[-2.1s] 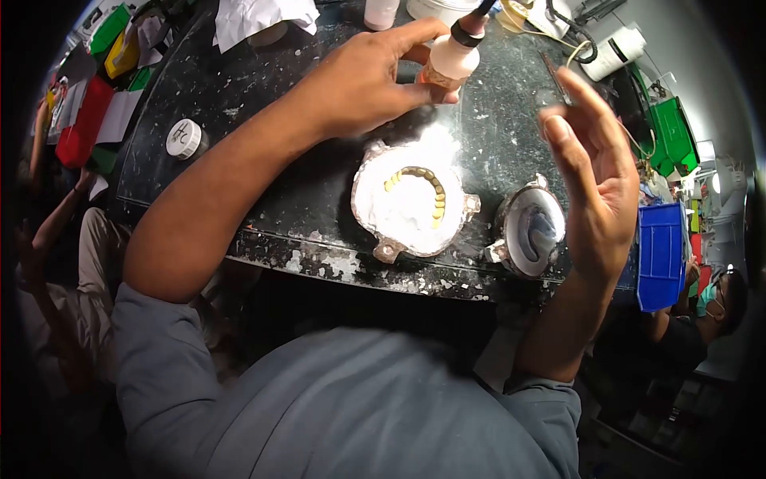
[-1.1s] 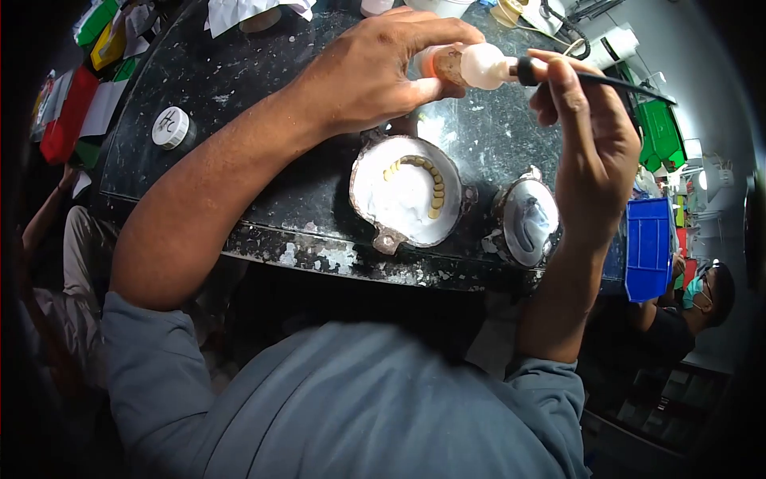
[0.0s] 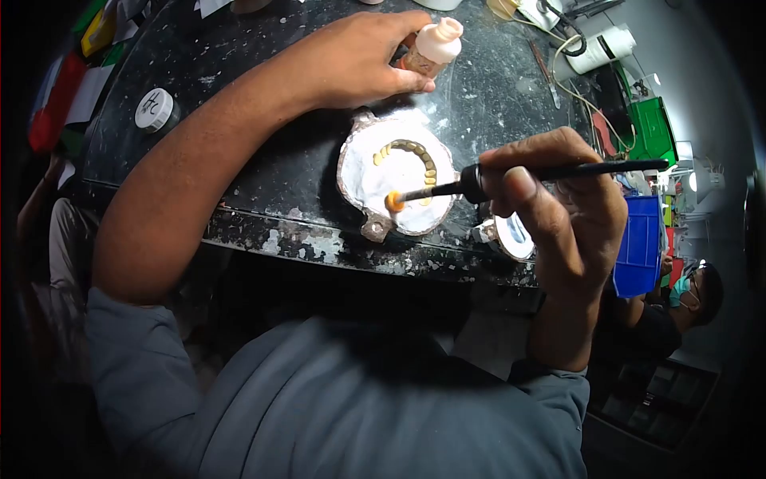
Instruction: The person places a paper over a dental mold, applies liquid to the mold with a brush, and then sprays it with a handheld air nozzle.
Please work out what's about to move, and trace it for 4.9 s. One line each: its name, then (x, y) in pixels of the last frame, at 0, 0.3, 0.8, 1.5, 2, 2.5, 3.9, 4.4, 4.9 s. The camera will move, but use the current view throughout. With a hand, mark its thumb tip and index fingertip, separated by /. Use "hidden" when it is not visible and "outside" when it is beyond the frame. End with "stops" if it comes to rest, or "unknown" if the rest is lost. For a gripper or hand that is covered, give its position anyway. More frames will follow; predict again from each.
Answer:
black-handled brush with bottle cap: (503, 178) (496, 177) (471, 159) (534, 209) (529, 219) (533, 205) (516, 196) (509, 165) (524, 167)
metal flask with plaster mold and yellow teeth: (397, 175) (397, 175) (392, 172) (397, 177) (392, 180) (403, 179) (376, 192) (370, 209) (365, 208)
left hand: (428, 86)/(428, 38) (355, 70)/(336, 43) (318, 199)/(411, 107) (340, 208)/(412, 117) (328, 209)/(414, 130) (356, 232)/(432, 63) (360, 252)/(339, 96) (327, 268)/(346, 109) (329, 265)/(344, 119)
right hand: (512, 174)/(495, 153) (499, 176)/(486, 150) (489, 176)/(466, 135) (560, 213)/(539, 189) (550, 220)/(534, 193) (561, 205)/(539, 187) (537, 180)/(514, 168) (529, 162)/(506, 147) (551, 167)/(524, 151)

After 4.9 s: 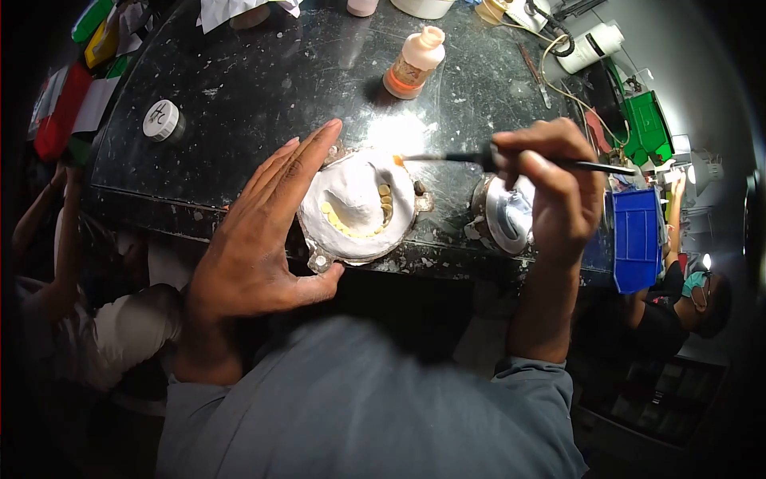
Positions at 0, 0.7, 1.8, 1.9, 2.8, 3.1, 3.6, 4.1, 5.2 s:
black-handled brush with bottle cap: (505, 159) (462, 167) (501, 235) (518, 217) (465, 190) (543, 171) (510, 163) (429, 87) (443, 85)
metal flask with plaster mold and yellow teeth: (358, 205) (354, 205) (366, 198) (365, 197) (363, 198) (368, 196) (385, 156) (368, 163) (369, 163)
left hand: (327, 262)/(336, 124) (323, 274)/(332, 121) (350, 265)/(326, 123) (343, 256)/(327, 126) (344, 256)/(326, 113) (346, 257)/(343, 127) (384, 238)/(337, 106) (358, 214)/(347, 104) (361, 218)/(350, 106)
right hand: (531, 157)/(505, 145) (479, 177)/(462, 150) (521, 254)/(499, 218) (541, 239)/(522, 199) (497, 202)/(475, 172) (579, 200)/(557, 156) (540, 140)/(515, 145) (407, 75)/(409, 82) (431, 70)/(431, 83)

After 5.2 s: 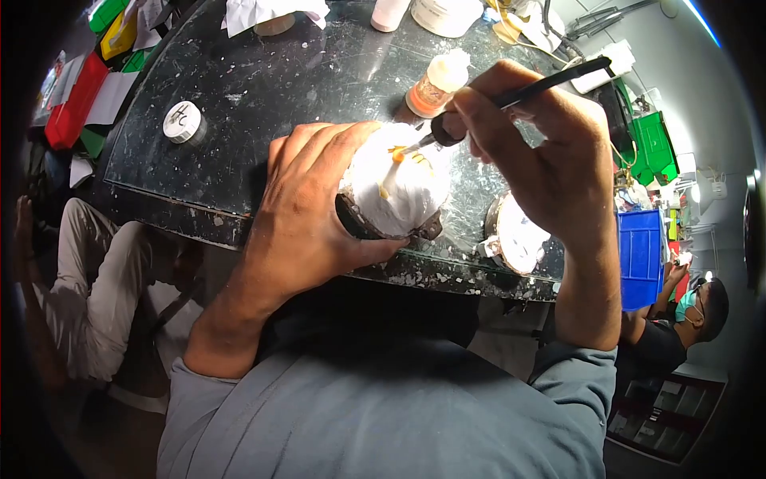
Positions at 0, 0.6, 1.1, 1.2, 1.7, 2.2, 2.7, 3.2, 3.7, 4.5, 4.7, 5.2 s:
black-handled brush with bottle cap: (473, 115) (493, 122) (503, 138) (507, 146) (516, 149) (502, 129) (480, 155) (495, 220) (484, 193) (491, 185) (471, 177) (481, 149)
metal flask with plaster mold and yellow teeth: (394, 182) (395, 178) (392, 181) (392, 180) (397, 181) (397, 182) (393, 187) (389, 186) (378, 187) (386, 190) (389, 191) (396, 191)
left hand: (381, 233)/(378, 126) (381, 232)/(376, 121) (377, 232)/(371, 121) (376, 231)/(369, 122) (381, 232)/(375, 124) (401, 243)/(370, 122) (376, 237)/(384, 127) (380, 237)/(381, 126) (374, 240)/(377, 131) (378, 244)/(382, 130) (379, 241)/(379, 134) (389, 243)/(378, 135)
right hand: (463, 101)/(461, 112) (485, 102)/(476, 112) (497, 110)/(497, 130) (504, 119)/(502, 134) (516, 124)/(513, 133) (491, 110)/(493, 115) (462, 136)/(463, 144) (438, 216)/(455, 200) (414, 203)/(435, 179) (431, 192)/(438, 165) (436, 188)/(436, 166) (470, 138)/(475, 142)

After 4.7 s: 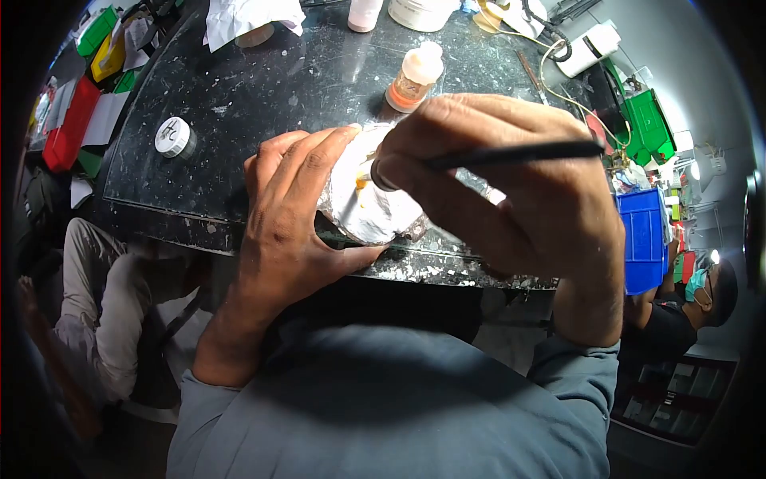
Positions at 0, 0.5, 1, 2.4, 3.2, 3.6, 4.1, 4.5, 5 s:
black-handled brush with bottle cap: (437, 163) (448, 134) (499, 153) (461, 202) (453, 226) (451, 242) (454, 253) (452, 255) (448, 241)
metal flask with plaster mold and yellow teeth: (369, 187) (376, 186) (372, 184) (310, 168) (309, 169) (310, 170) (312, 169) stops
left hand: (365, 238)/(353, 131) (375, 239)/(353, 132) (361, 236)/(347, 129) (274, 190)/(326, 127) (293, 192)/(320, 112) (300, 195)/(313, 111) (308, 198)/(318, 116) (317, 200)/(314, 120) (297, 206)/(317, 115)
right hand: (402, 177)/(399, 155) (434, 125)/(441, 128) (496, 135)/(489, 142) (494, 211)/(473, 177) (482, 239)/(466, 202) (481, 261)/(464, 224) (486, 272)/(469, 234) (483, 279)/(467, 240) (465, 251)/(460, 227)

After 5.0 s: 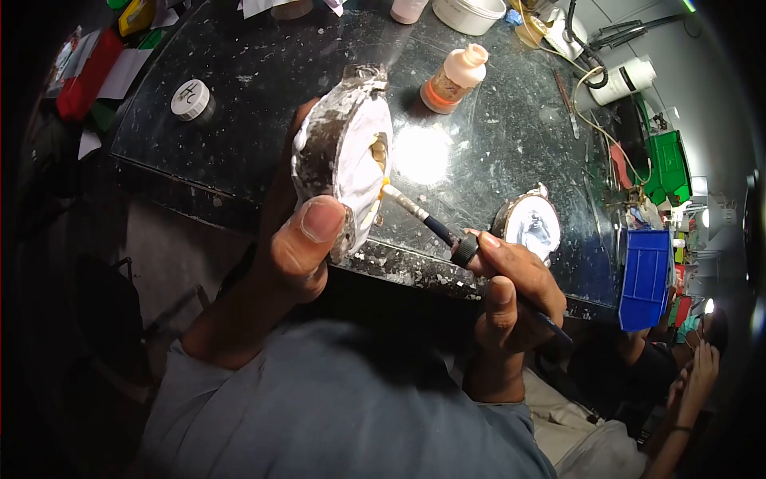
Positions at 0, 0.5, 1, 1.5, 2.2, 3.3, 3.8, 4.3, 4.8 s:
black-handled brush with bottle cap: (470, 254) (470, 252) (471, 243) (477, 239) (499, 202) (484, 210) (478, 226) (475, 234) (484, 218)
metal flask with plaster mold and yellow teeth: (345, 160) (353, 158) (359, 155) (367, 163) (333, 154) (356, 155) (360, 154) (370, 158) (371, 158)
left hand: (324, 194)/(352, 99) (251, 164)/(363, 119) (260, 132)/(374, 107) (287, 126)/(361, 107) (262, 73)/(387, 105) (282, 77)/(383, 95) (322, 100)/(369, 87) (366, 111)/(389, 98) (357, 117)/(382, 101)
right hand: (487, 267)/(485, 241) (485, 272)/(488, 240) (481, 263)/(488, 230) (488, 256)/(496, 227) (512, 227)/(521, 187) (500, 227)/(501, 187) (492, 239)/(488, 204) (492, 239)/(485, 211) (498, 225)/(498, 200)

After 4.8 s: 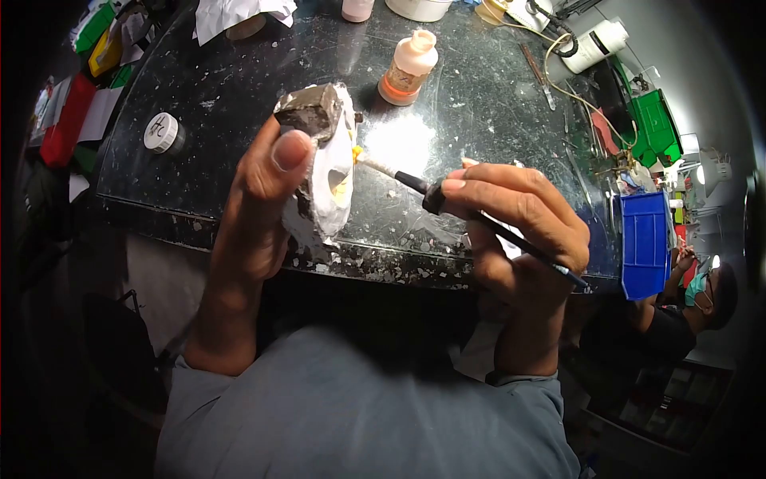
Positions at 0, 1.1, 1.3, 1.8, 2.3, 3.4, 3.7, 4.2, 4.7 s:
black-handled brush with bottle cap: (452, 206) (448, 211) (451, 207) (441, 206) (443, 211) (434, 24) (434, 24) hidden hidden
metal flask with plaster mold and yellow teeth: (321, 164) (313, 170) (312, 169) (314, 167) (314, 165) (267, 156) (299, 166) (321, 365) (337, 306)
left hand: (291, 129)/(330, 105) (224, 147)/(293, 98) (238, 156)/(283, 94) (235, 132)/(310, 100) (220, 115)/(323, 107) (208, 91)/(318, 70) (248, 124)/(332, 70) (284, 325)/(348, 333) (316, 280)/(354, 277)
right hand: (464, 211)/(453, 187) (460, 213)/(457, 180) (461, 211)/(460, 179) (457, 211)/(446, 181) (460, 220)/(455, 189) (658, 93)/(626, 62) (571, 318)/(584, 309) (499, 274)/(523, 265) (496, 380)/(507, 360)

